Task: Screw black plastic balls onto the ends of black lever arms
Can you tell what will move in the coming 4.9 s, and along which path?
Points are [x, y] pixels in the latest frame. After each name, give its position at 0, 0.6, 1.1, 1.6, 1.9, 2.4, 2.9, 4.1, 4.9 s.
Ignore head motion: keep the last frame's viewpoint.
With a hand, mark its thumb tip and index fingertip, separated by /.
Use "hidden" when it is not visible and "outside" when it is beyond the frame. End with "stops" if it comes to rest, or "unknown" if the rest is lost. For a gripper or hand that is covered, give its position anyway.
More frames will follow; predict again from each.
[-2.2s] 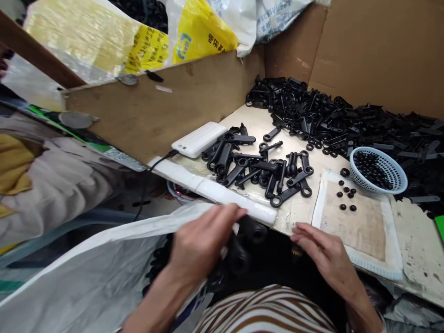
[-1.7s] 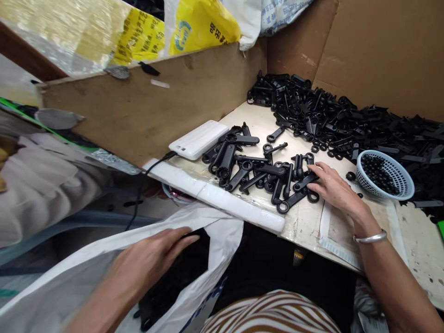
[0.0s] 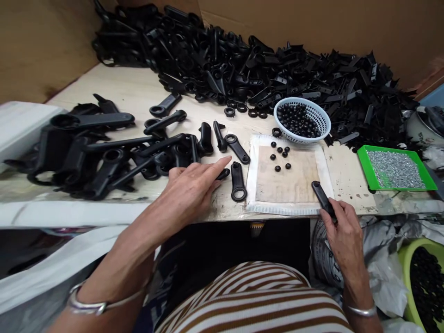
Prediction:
black lever arm: [324, 201] [324, 203] [318, 192] [324, 200] [321, 196] [323, 200] stops
black lever arm: [222, 174] [228, 188] [273, 199] [314, 203] stops
black lever arm: [238, 181] [238, 181] [238, 181] [238, 181] [235, 176] [237, 184] [295, 198] [299, 207] [299, 207]
black lever arm: [237, 148] [237, 148] [237, 148] [237, 148] [237, 148] [237, 148] [237, 148] [260, 148] [287, 216]
left hand: [217, 176]/[229, 160] [227, 174]/[218, 167] [269, 195]/[265, 189] [267, 206]/[274, 187] [233, 206]/[249, 195] [226, 219]/[242, 200] [293, 234]/[302, 221] [244, 147]/[254, 154] [285, 190]/[283, 196]
right hand: [323, 212]/[326, 198] [324, 216]/[326, 201] [304, 214]/[307, 193] [319, 226]/[321, 213] [316, 220]/[320, 210] [318, 219]/[323, 209] [330, 217]/[333, 212] [341, 216]/[342, 210] [341, 219]/[342, 211]

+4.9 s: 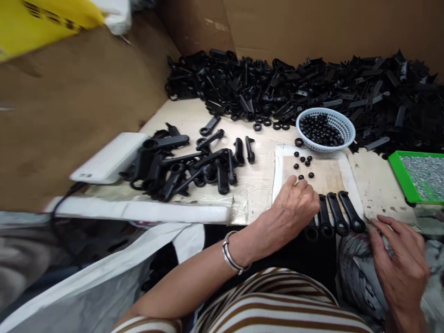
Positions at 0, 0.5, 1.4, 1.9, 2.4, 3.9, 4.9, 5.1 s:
black lever arm: [312, 225] [308, 205] stops
black lever arm: [250, 150] [247, 142] [295, 211] [296, 219] [295, 211] stops
black lever arm: [239, 152] [239, 152] [239, 152] [239, 152] [238, 143] [281, 207] [281, 211] [281, 211]
small black plastic ball: [311, 175] [311, 175] [311, 175] [311, 175] [311, 175] [311, 175] [342, 180] [357, 189]
left hand: [309, 199]/[307, 204] [250, 158]/[256, 163] [292, 234]/[294, 228] [300, 245]/[297, 240] [240, 156]/[245, 157] [284, 236]/[293, 221] [320, 246]/[318, 229] [339, 256]/[341, 234]
right hand: [371, 232]/[372, 224] [364, 227]/[368, 220] [369, 230]/[369, 222] [366, 229]/[369, 224] [364, 229]/[369, 223] [369, 218]/[366, 209] [340, 184]/[337, 177] [354, 190]/[349, 183]

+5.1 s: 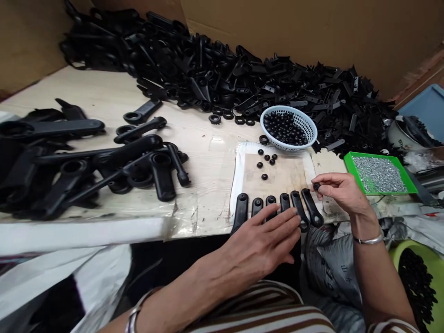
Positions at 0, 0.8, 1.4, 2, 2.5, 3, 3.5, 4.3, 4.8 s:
small black plastic ball: [316, 187] [306, 192] [304, 192] [305, 191] [305, 191] [309, 192] [306, 191] hidden hidden
small black plastic ball: [272, 162] [272, 162] [272, 162] [272, 162] [272, 162] [272, 162] [272, 162] [298, 180] [297, 193]
left hand: [299, 255]/[301, 232] [311, 245]/[320, 222] [310, 238]/[320, 219] [309, 234]/[317, 223] [308, 234]/[318, 223] [310, 243]/[316, 228] [312, 244]/[318, 225] [308, 246]/[317, 225] [308, 246]/[318, 223]
right hand: [314, 188]/[311, 182] [309, 193]/[305, 192] [311, 196]/[304, 196] [309, 193]/[304, 192] [306, 194]/[305, 194] [316, 193]/[307, 189] [285, 163]/[279, 165] [297, 182]/[293, 179] [305, 193]/[300, 194]

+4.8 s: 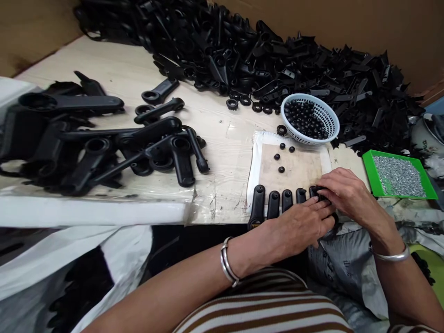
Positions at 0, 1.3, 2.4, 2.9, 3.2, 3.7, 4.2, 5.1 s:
small black plastic ball: [281, 169] [281, 169] [304, 190] [302, 192] [302, 192] [301, 192] [307, 190] hidden
small black plastic ball: [291, 149] [291, 149] [291, 149] [291, 149] [291, 149] [291, 149] [291, 149] [306, 180]
left hand: [320, 243]/[332, 222] [326, 249]/[337, 223] [307, 233]/[312, 217] [308, 232]/[313, 218] [306, 233]/[313, 218] [304, 233]/[313, 220] [309, 236]/[312, 219] [296, 234]/[297, 215]
right hand: [322, 191]/[316, 191] [296, 171]/[291, 169] [314, 195]/[305, 188] [310, 193]/[303, 190] [310, 193]/[302, 188] [308, 193]/[304, 192] [305, 173]/[298, 166] [309, 184]/[301, 177]

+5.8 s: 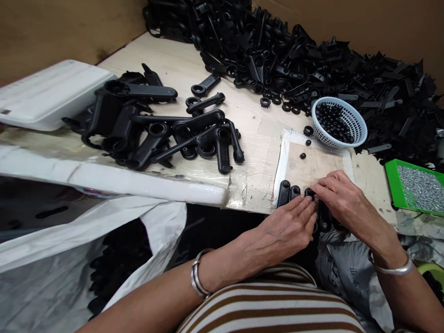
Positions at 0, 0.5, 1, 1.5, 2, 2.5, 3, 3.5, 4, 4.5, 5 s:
small black plastic ball: [308, 142] [308, 142] [308, 142] [308, 142] [308, 142] [308, 142] [306, 140] [320, 159] [313, 181] [299, 188] [296, 188]
left hand: [314, 228]/[317, 212] [315, 231]/[317, 212] [313, 230]/[318, 212] [314, 227]/[319, 212] [314, 235]/[317, 214] [315, 236]/[317, 214] [308, 234]/[310, 214] [303, 227]/[304, 213] stops
right hand: [322, 196]/[312, 198] [320, 198]/[310, 200] [325, 197]/[318, 205] [322, 198]/[314, 201] [327, 194]/[319, 189] [319, 195]/[311, 193] [317, 145]/[308, 150] [323, 163]/[317, 155] [318, 188]/[305, 180] [309, 190]/[301, 191] [311, 192]/[302, 195]

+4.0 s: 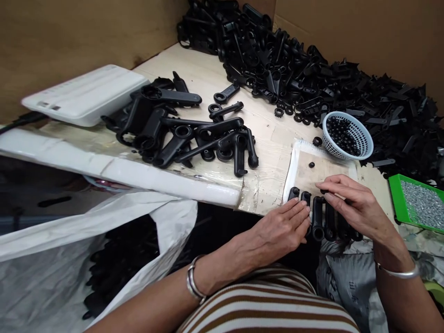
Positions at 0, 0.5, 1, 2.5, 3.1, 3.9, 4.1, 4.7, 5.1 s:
small black plastic ball: [323, 190] [308, 195] [304, 195] [311, 194] stops
small black plastic ball: [312, 165] [312, 165] [312, 165] [314, 177] [294, 190] [294, 191] [298, 190] stops
left hand: [308, 234]/[311, 219] [309, 232]/[311, 219] [310, 233]/[311, 218] [308, 233]/[311, 219] [308, 232]/[313, 216] [306, 238]/[314, 218] [305, 239]/[310, 222] [301, 233]/[313, 220] [298, 227]/[316, 218]
right hand: [327, 196]/[314, 188] [317, 198]/[309, 198] [318, 200]/[309, 203] [313, 182]/[310, 171] [308, 195]/[296, 195] [305, 196]/[298, 201] [331, 185]/[320, 160] [416, 200]/[412, 195] [398, 190]/[391, 186]

